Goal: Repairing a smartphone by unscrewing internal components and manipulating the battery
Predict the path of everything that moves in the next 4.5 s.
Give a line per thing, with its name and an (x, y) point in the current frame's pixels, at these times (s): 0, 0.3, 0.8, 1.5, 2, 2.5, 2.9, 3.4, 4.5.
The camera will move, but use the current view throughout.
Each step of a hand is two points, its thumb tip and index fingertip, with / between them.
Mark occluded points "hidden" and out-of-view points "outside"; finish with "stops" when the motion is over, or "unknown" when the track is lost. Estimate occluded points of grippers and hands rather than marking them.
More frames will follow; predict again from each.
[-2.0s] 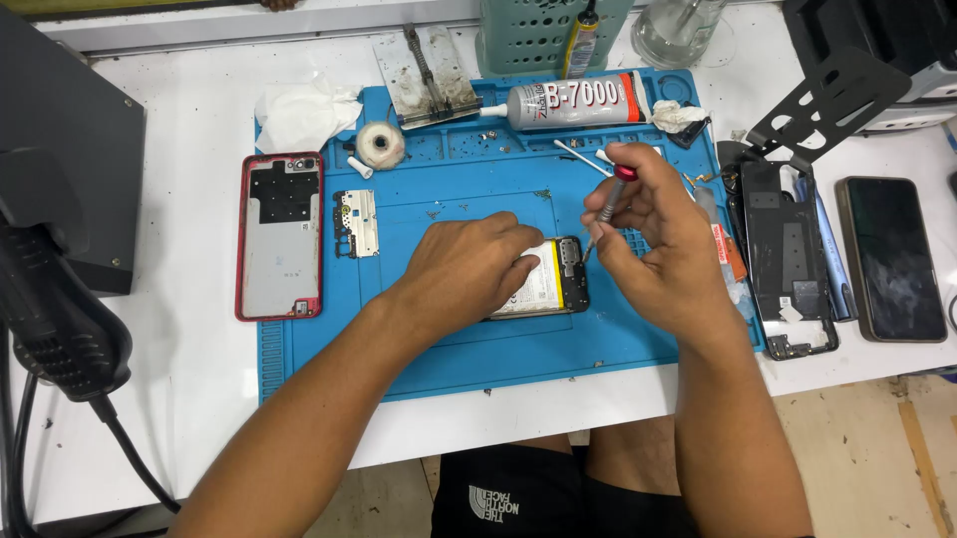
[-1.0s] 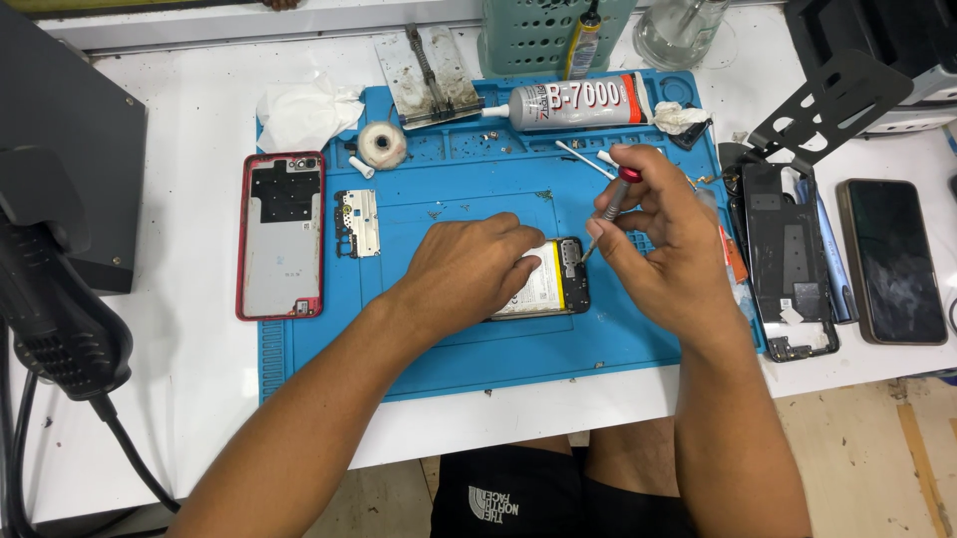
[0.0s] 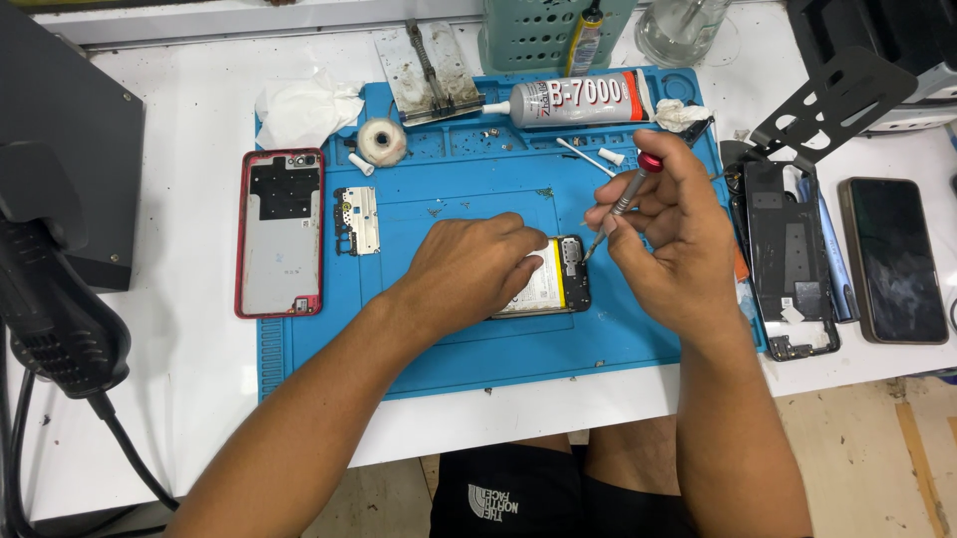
precision screwdriver with red cap: (621, 205) (617, 205) (637, 190) (673, 176) (675, 176) (674, 177) (684, 174) (662, 188) (621, 212)
left hand: (532, 261)/(541, 249) (535, 262)/(541, 251) (569, 271)/(570, 268) (560, 259)/(568, 261) (567, 257)/(598, 233) (573, 260)/(587, 248) (602, 251)/(597, 265) (575, 263)/(569, 241) (533, 177)/(526, 180)
right hand: (611, 219)/(636, 143) (607, 219)/(627, 146) (621, 200)/(662, 130) (654, 197)/(688, 119) (647, 197)/(691, 119) (648, 197)/(691, 118) (657, 181)/(711, 113) (642, 192)/(687, 119) (609, 223)/(621, 156)

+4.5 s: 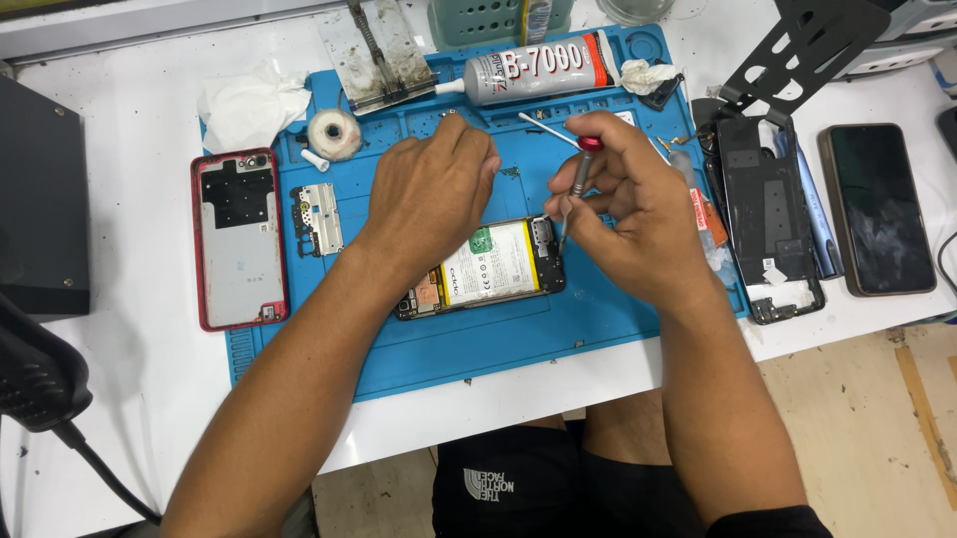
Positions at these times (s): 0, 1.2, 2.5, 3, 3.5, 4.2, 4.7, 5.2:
precision screwdriver with red cap: (577, 188) (575, 218) (581, 218) (586, 199) (583, 211) (582, 216) (585, 207) (590, 207)
left hand: (489, 157)/(484, 161) (419, 164)/(417, 187) (553, 263)/(545, 257) stops
right hand: (567, 201)/(570, 129) (557, 227)/(562, 192) (567, 222)/(557, 196) (570, 204)/(567, 156) (568, 217)/(572, 170) (583, 208)/(584, 162) stops

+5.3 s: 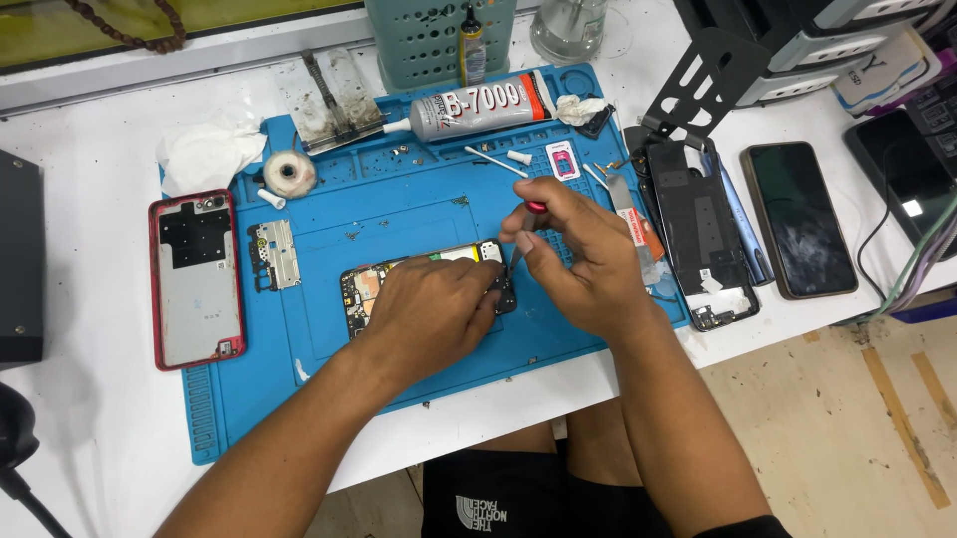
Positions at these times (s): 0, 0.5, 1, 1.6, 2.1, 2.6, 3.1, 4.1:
left hand: (494, 287)/(493, 276) (490, 291)/(493, 275) (487, 288)/(491, 273) (489, 292)/(491, 280) (491, 293)/(493, 280) (493, 291)/(493, 283) (495, 294)/(485, 291) (464, 265)/(455, 274)
right hand: (519, 235)/(515, 188) (517, 234)/(521, 180) (517, 239)/(526, 182) (514, 235)/(526, 180) (522, 233)/(533, 168) stops

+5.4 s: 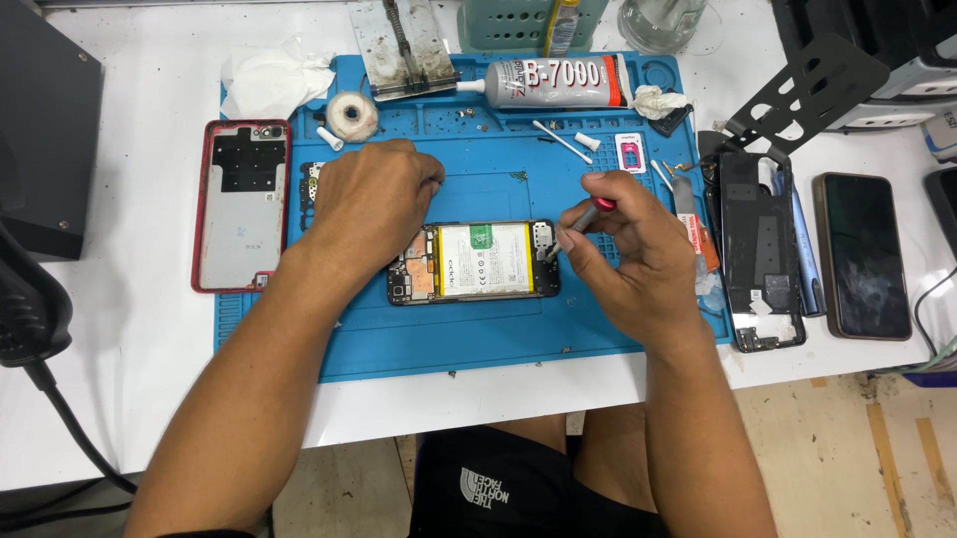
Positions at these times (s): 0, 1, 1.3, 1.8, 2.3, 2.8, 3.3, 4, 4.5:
left hand: (430, 180)/(436, 179) (455, 195)/(460, 192) (497, 229)/(494, 226) (503, 241)/(512, 229) (509, 249)/(518, 238) (515, 254)/(513, 256) (527, 272)/(526, 263) (527, 272)/(531, 258) (529, 271)/(528, 255)
right hand: (565, 238)/(588, 184) (564, 239)/(584, 187) (567, 241)/(585, 190) (568, 235)/(585, 183) (573, 221)/(603, 161) (574, 223)/(603, 163) (578, 222)/(601, 162) (569, 231)/(599, 163) (566, 224)/(601, 156)

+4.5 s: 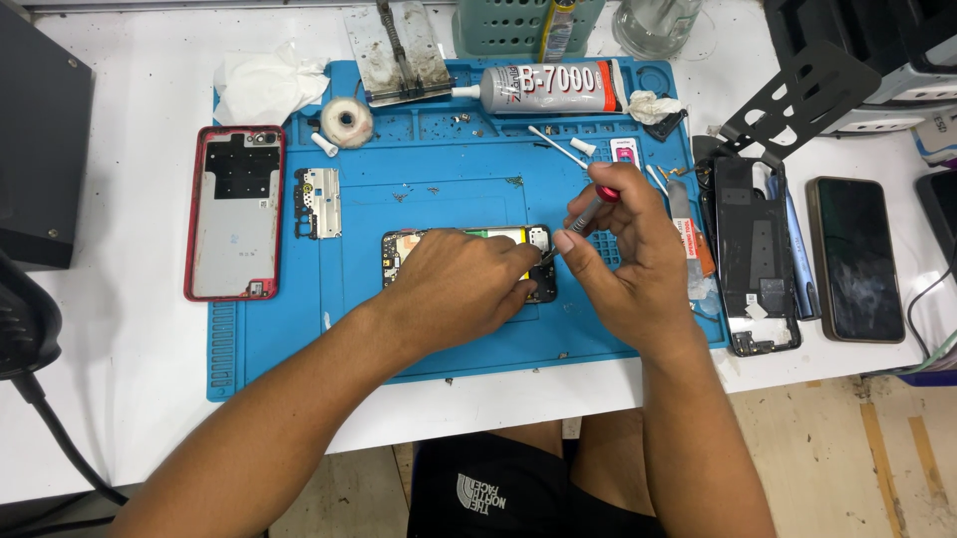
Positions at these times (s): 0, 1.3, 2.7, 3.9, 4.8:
left hand: (525, 278)/(524, 261) (463, 227)/(428, 195) (520, 273)/(526, 252) (523, 272)/(526, 267) (496, 227)/(487, 235)

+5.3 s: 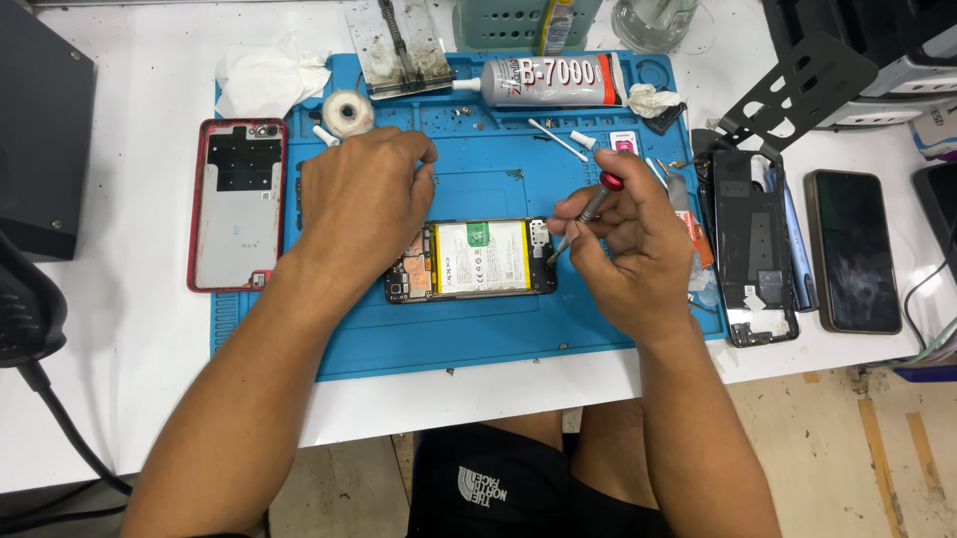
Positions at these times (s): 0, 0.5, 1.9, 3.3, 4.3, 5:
left hand: (424, 167)/(427, 161) (421, 183)/(432, 177) (415, 187)/(438, 173) (518, 269)/(524, 260) stops
right hand: (571, 225)/(600, 159) (558, 230)/(577, 180) (561, 226)/(584, 168) (565, 226)/(593, 166) (576, 226)/(597, 161) (573, 222)/(608, 151)

